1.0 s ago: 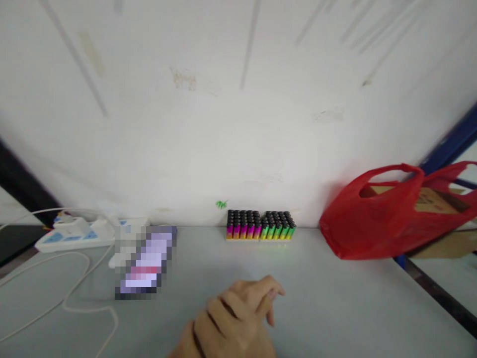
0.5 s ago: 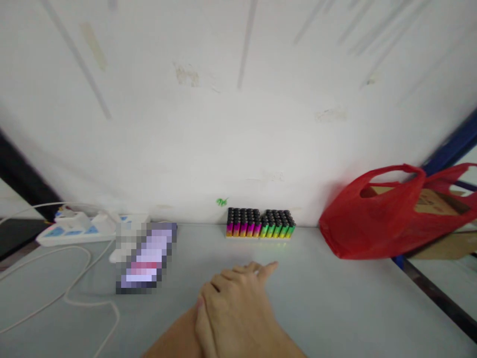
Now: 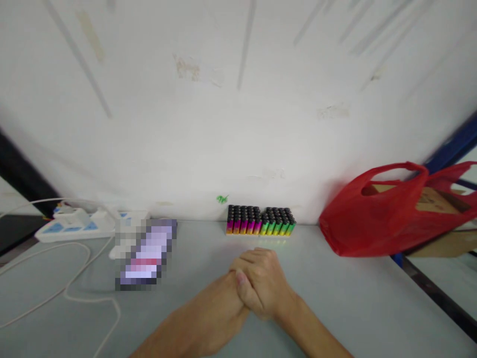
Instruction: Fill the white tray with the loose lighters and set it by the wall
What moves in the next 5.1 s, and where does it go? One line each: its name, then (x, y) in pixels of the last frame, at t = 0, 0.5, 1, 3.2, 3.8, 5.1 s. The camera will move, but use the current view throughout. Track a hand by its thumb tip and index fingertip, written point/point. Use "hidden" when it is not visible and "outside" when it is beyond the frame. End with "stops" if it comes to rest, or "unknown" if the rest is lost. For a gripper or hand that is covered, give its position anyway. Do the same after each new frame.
left hand: (257, 297)/(273, 311) (254, 277)/(265, 258) (231, 296)/(232, 295) (238, 319)/(247, 301) (227, 264)/(229, 246) (219, 256)/(227, 251)
right hand: (236, 272)/(238, 285) (270, 233)/(261, 227) (169, 343)/(185, 297) unknown

